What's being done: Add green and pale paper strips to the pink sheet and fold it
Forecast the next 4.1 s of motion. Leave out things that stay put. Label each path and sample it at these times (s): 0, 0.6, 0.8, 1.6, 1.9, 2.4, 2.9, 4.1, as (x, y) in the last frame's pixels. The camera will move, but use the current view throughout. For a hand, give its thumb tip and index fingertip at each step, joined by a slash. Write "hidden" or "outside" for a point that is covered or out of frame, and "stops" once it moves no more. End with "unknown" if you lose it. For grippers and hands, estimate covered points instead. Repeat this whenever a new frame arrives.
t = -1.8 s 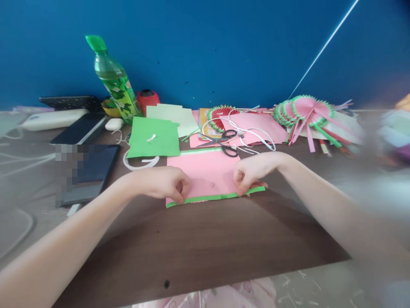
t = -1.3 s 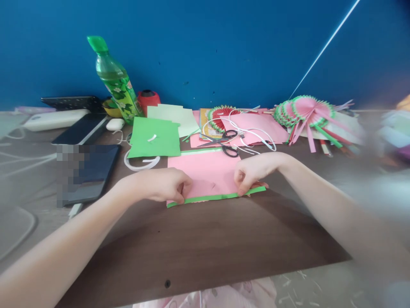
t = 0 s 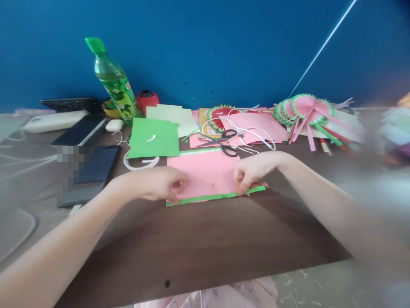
left hand: (175, 201)/(174, 193) (177, 190)/(174, 191) (193, 186)/(192, 186) (183, 200)/(193, 200) (183, 200)/(195, 200) (184, 200)/(203, 196) (184, 199)/(203, 201) (208, 197)/(224, 182)

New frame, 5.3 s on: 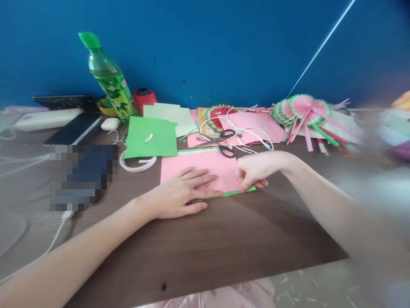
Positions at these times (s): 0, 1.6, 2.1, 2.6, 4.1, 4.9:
pink paper sheet: (199, 175) (196, 174) (196, 171) (196, 166) (194, 168) (196, 171)
long green paper strip: (224, 194) (218, 197) hidden hidden (201, 168) (192, 196)
left hand: (206, 207)/(222, 194) (213, 201)/(219, 188) (202, 179)/(204, 183) (227, 155)/(220, 159) (220, 148)/(218, 154) (232, 162)/(231, 167)
right hand: (241, 195)/(253, 188) (238, 176)/(249, 176) (239, 178)/(231, 173) (228, 159)/(231, 162) (234, 144)/(233, 146) (248, 140)/(247, 145)

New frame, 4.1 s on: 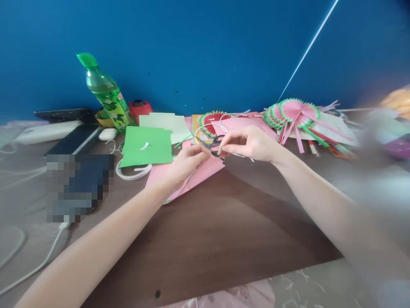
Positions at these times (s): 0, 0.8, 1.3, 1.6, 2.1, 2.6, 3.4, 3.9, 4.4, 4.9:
pink paper sheet: (186, 175) (189, 178) (189, 178) (188, 178) (188, 179) (189, 179) (189, 179) (191, 184) stops
long green paper strip: (192, 175) (184, 203) (182, 204) (182, 204) (182, 204) (182, 205) (181, 207) (192, 209) (195, 210) (195, 208)
left hand: (211, 155)/(210, 160) (222, 168)/(223, 172) (226, 167)/(227, 171) (227, 167)/(228, 171) (226, 167)/(228, 171) (225, 168)/(228, 171) (221, 166)/(222, 171) (210, 188)/(203, 190) (192, 208)/(186, 202) (188, 209)/(173, 202)
right hand: (223, 151)/(223, 153) (238, 146)/(238, 150) (226, 165)/(228, 168) (226, 166)/(226, 169) (226, 167)/(227, 169) (227, 169)/(228, 170) (227, 169)/(228, 170) (237, 190)/(237, 190) (219, 206)/(233, 190) (226, 205)/(235, 188)

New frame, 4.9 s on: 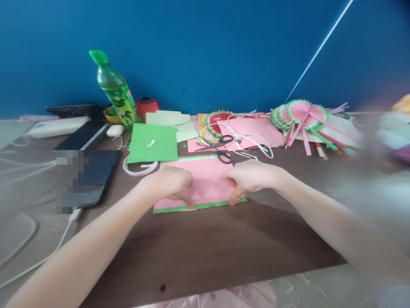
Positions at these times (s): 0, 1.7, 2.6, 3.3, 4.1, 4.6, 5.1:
pale green paper sheet: (172, 122) (172, 122) (172, 122) (172, 122) (172, 122) (168, 122) (195, 113)
bright green paper sheet: (153, 143) (150, 140) (129, 137) (133, 140) (119, 148) stops
thin green paper offcut: (184, 124) (179, 122) (188, 126) (211, 112) (203, 129) hidden hidden
left hand: (193, 206)/(179, 199) (156, 159)/(153, 147) (133, 136)/(140, 138) (146, 144)/(146, 143) (151, 153)/(150, 144) (151, 153)/(148, 143) (151, 151)/(146, 143)
right hand: (231, 204)/(240, 188) (214, 156)/(214, 158) (204, 116)/(194, 104) (221, 115)/(213, 97) (207, 125)/(201, 124) (188, 134)/(184, 139) (214, 84)/(204, 84)

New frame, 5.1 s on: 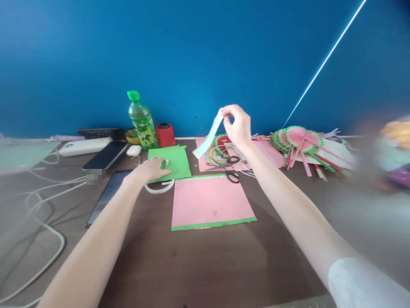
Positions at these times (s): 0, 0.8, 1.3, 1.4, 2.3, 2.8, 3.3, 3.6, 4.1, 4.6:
pale green paper sheet: (209, 138) (188, 147) (169, 142) (169, 138) (167, 130) (173, 134) stops
black-handled scissors: (225, 167) (225, 167) (224, 167) (224, 167) (222, 158) (219, 156) stops
left hand: (169, 169)/(163, 162) (180, 149)/(175, 140) (161, 142)/(162, 134) (157, 138)/(159, 129) (156, 137)/(158, 127) (160, 139)/(162, 131) stops
right hand: (227, 118)/(219, 118) (230, 152)/(222, 143) (235, 176)/(226, 162) (234, 174)/(225, 164) (220, 170)/(216, 162) stops

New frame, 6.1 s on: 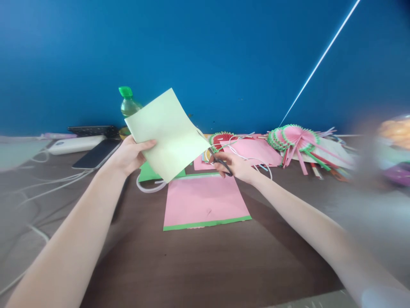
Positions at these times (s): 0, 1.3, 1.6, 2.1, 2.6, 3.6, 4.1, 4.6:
pale green paper sheet: (168, 135) (179, 141) (179, 142) (186, 151) (188, 153) (192, 158) (197, 165) (197, 166)
left hand: (159, 142)/(157, 131) (168, 147)/(170, 139) (167, 148)/(169, 140) (175, 153)/(179, 146) (177, 154)/(180, 146) (179, 153)/(184, 150) (186, 159)/(189, 153) (186, 159)/(190, 155)

